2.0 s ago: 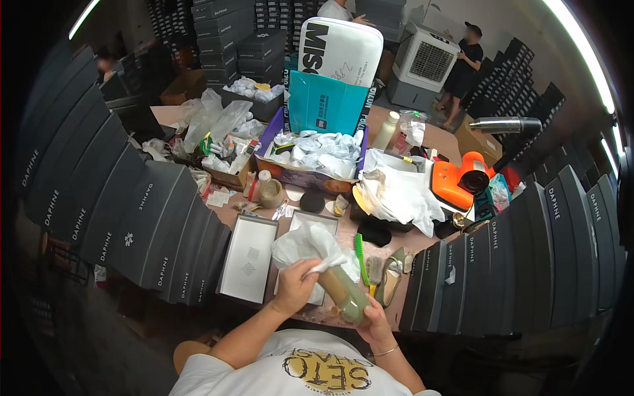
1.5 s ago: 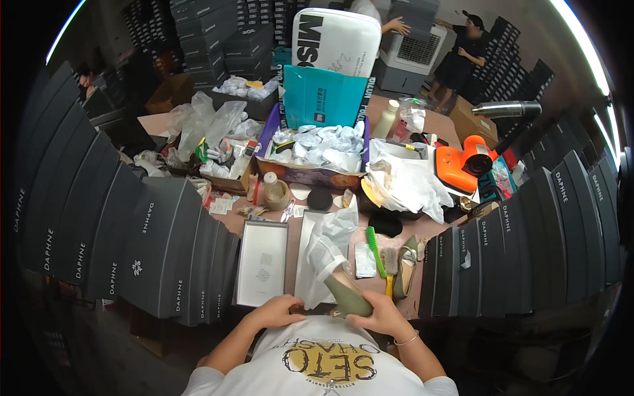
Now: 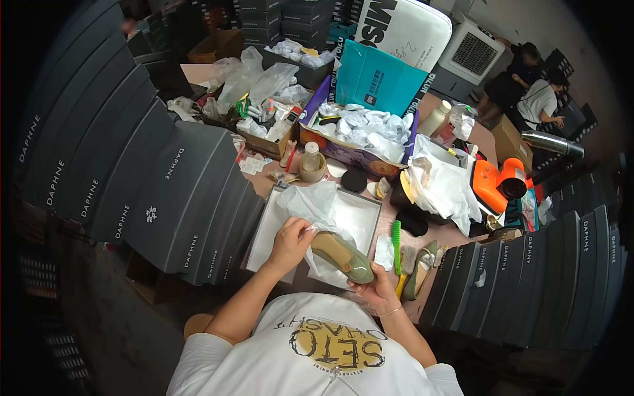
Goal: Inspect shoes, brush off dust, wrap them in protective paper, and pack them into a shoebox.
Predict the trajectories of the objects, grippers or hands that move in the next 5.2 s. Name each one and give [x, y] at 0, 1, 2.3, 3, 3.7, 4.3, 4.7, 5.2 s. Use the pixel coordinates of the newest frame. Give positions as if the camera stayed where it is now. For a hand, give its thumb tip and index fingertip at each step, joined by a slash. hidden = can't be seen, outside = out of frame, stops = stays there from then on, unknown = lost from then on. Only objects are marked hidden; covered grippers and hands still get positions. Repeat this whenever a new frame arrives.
green high-heeled shoe: [342, 255] hidden [393, 261] [424, 276] [415, 255] [401, 251] [408, 256] [427, 257]
thin white shoe wrapping bag: [312, 210] [371, 256] [391, 258] [412, 286] [406, 266] [391, 262] [399, 268] [418, 269]
thin white shoe wrapping bag: [361, 263] [361, 263] [361, 263] [347, 238] [299, 240] [275, 247] [257, 244] [257, 244]
white ribbed foam sheet: hidden hidden [363, 208] [363, 208] [363, 208] [363, 208] [378, 228] [386, 247]
left hand: [312, 230]/[310, 226] [370, 316]/[386, 312] [353, 279]/[371, 264] [341, 281]/[352, 255] [260, 232]/[256, 230] [325, 259]/[331, 241] [364, 274]/[374, 268] [332, 266]/[335, 246]
right hand: [374, 262]/[354, 261] [360, 256]/[363, 241] [410, 257]/[392, 249] [410, 296]/[405, 283] [403, 280]/[400, 273] [391, 273]/[387, 268] [399, 283]/[392, 272] [417, 278]/[410, 269]

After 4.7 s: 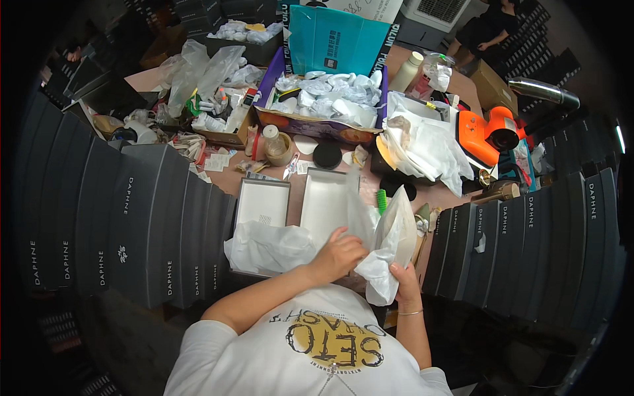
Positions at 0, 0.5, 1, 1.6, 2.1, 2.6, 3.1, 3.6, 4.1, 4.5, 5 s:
green high-heeled shoe: [397, 233] [420, 229] [357, 210] [340, 223] [348, 219] [358, 214] [388, 216] [347, 196] hidden hidden hidden
thin white shoe wrapping bag: [389, 247] [411, 244] [352, 218] [338, 226] [346, 223] [355, 220] [384, 220] [341, 204] [322, 223] hidden hidden
thin white shoe wrapping bag: [269, 247] [269, 247] [269, 247] [269, 247] [269, 247] [269, 247] [269, 247] [269, 247] [269, 247] [269, 247] [233, 265]
white ribbed foam sheet: [357, 213] [373, 224] [266, 205] [270, 210] [331, 215] [298, 213] [324, 216] [331, 218] [304, 222] [336, 211] [352, 221]
left hand: [353, 258]/[363, 251] [317, 258]/[317, 235] [217, 212]/[222, 211] [223, 214]/[219, 206] [317, 240]/[312, 221] [248, 212]/[247, 191] [323, 244]/[325, 232] [322, 195]/[323, 189] [284, 237]/[277, 216] [320, 219]/[331, 215] [259, 281]/[259, 268]
right hand: [392, 265]/[383, 252] [412, 254]/[403, 244] [350, 241]/[344, 228] [327, 240]/[340, 233] [329, 234]/[334, 225] [352, 231]/[362, 225] [386, 230]/[392, 227] [338, 229]/[343, 223] [313, 244]/[322, 234] [351, 230]/[352, 213] [297, 256]/[298, 237]

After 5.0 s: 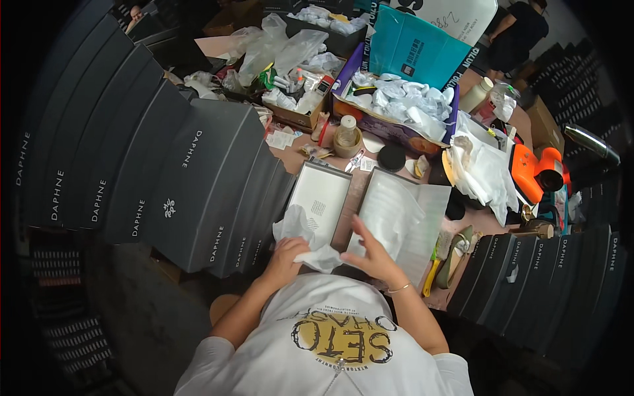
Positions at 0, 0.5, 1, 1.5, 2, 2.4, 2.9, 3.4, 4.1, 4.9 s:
green high-heeled shoe: [455, 256] [455, 256] [459, 255] [442, 272] [374, 265] [396, 248] [400, 252] [397, 258] [404, 264] hidden
thin white shoe wrapping bag: [302, 241] [312, 243] [341, 195] [380, 212] [373, 204] [368, 192] [385, 192] [401, 188] [388, 210] [401, 223]
left hand: [305, 264]/[309, 251] [336, 255]/[319, 221] [344, 196]/[348, 180] [396, 182]/[389, 178] [327, 181]/[324, 174] [327, 213]/[330, 204] [371, 214]/[378, 199] [381, 229]/[399, 217] [360, 228]/[378, 220] [367, 277]/[354, 230]
right hand: [350, 247]/[355, 229] [338, 256]/[338, 255] [430, 276]/[452, 267] [461, 320]/[449, 289] [396, 304]/[386, 278] [420, 270]/[401, 253] [439, 272]/[407, 257] [389, 285]/[394, 255] [405, 278]/[404, 250] [403, 265]/[402, 244]

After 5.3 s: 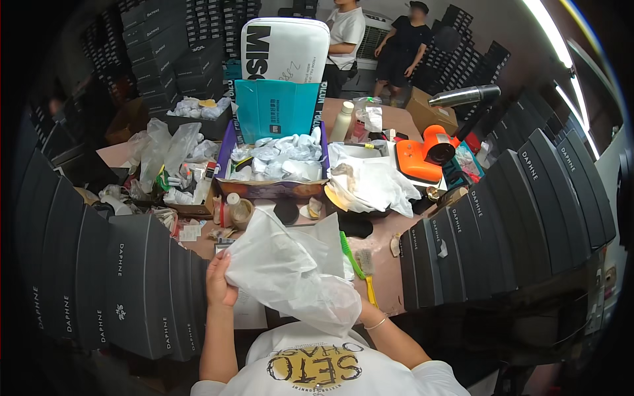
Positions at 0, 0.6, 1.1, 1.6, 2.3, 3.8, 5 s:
thin white shoe wrapping bag: [287, 272] [288, 271] [294, 259] [302, 259] [259, 255] [254, 263] [260, 270]
loose white tissue sheet: [384, 184] [384, 184] [384, 184] [384, 184] [353, 263] [352, 195] [361, 180]
left hand: [229, 255]/[231, 249] [234, 258]/[243, 246] [253, 281]/[236, 254] [295, 313]/[300, 317] [237, 275]/[251, 268] [250, 284]/[247, 284] [242, 288]/[260, 285]
right hand: [324, 314]/[314, 290] [309, 319]/[299, 295] [300, 309]/[297, 285] [291, 300]/[287, 279] [361, 260]/[359, 248] [365, 168]/[366, 170] [278, 251]/[264, 239]

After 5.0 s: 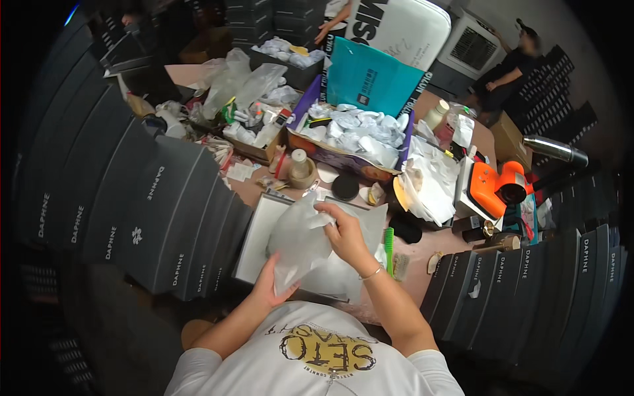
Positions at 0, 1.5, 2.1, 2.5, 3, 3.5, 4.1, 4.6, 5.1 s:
green high-heeled shoe: [294, 243] [284, 278] [342, 235] [344, 249] hidden hidden hidden hidden hidden
thin white shoe wrapping bag: [299, 240] [280, 281] [341, 237] [343, 249] hidden hidden hidden hidden hidden
white ribbed foam sheet: [352, 252] [352, 252] [352, 252] [372, 255] [337, 249] hidden hidden hidden hidden
gray shoebox base with white interior: [332, 259] [332, 259] [332, 259] [332, 259] [332, 259] [330, 258] [320, 249] [551, 281] hidden
gray shoebox lid with white logo: [262, 238] [262, 238] [262, 238] [262, 238] [288, 250] [335, 253] [323, 244] [568, 284] hidden
left hand: [273, 250]/[292, 252] [259, 282]/[268, 269] [340, 249]/[334, 247] [335, 259]/[330, 242] [277, 290]/[273, 292] [305, 274]/[299, 282] [295, 260]/[298, 259] [510, 307]/[523, 286] [397, 346]/[416, 326]
right hand: [326, 230]/[317, 212] [306, 306]/[313, 264] [331, 260]/[348, 249] [360, 297]/[382, 282] [313, 296]/[320, 277] [357, 296]/[358, 290] [328, 271]/[341, 262] outside/[550, 390] outside/[530, 392]

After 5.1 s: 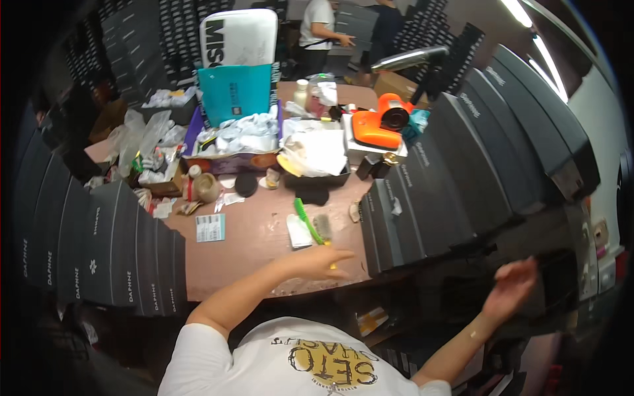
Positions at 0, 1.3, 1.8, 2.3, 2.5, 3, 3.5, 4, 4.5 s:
blue and white printed label: [210, 228] [226, 238] [215, 227] [215, 228] [223, 223] [308, 206] [343, 184] [318, 158] hidden
small white paper slip: [299, 231] [292, 224] [224, 215] [218, 223] [229, 220] [309, 203] [337, 184] hidden hidden
left hand: [342, 282]/[352, 258] [218, 244]/[212, 244] [212, 229]/[222, 225] [218, 236]/[218, 231] [227, 232]/[226, 224] [279, 211]/[283, 189] [313, 173]/[315, 169] [314, 156]/[315, 153] [320, 178]/[321, 163]
right hand: [527, 275]/[525, 252] [300, 243]/[300, 234] [234, 246]/[227, 233] [241, 235]/[243, 216] [249, 234]/[250, 225] [318, 216]/[317, 212] [349, 200]/[348, 197] [328, 166]/[326, 163] [329, 184]/[330, 184]

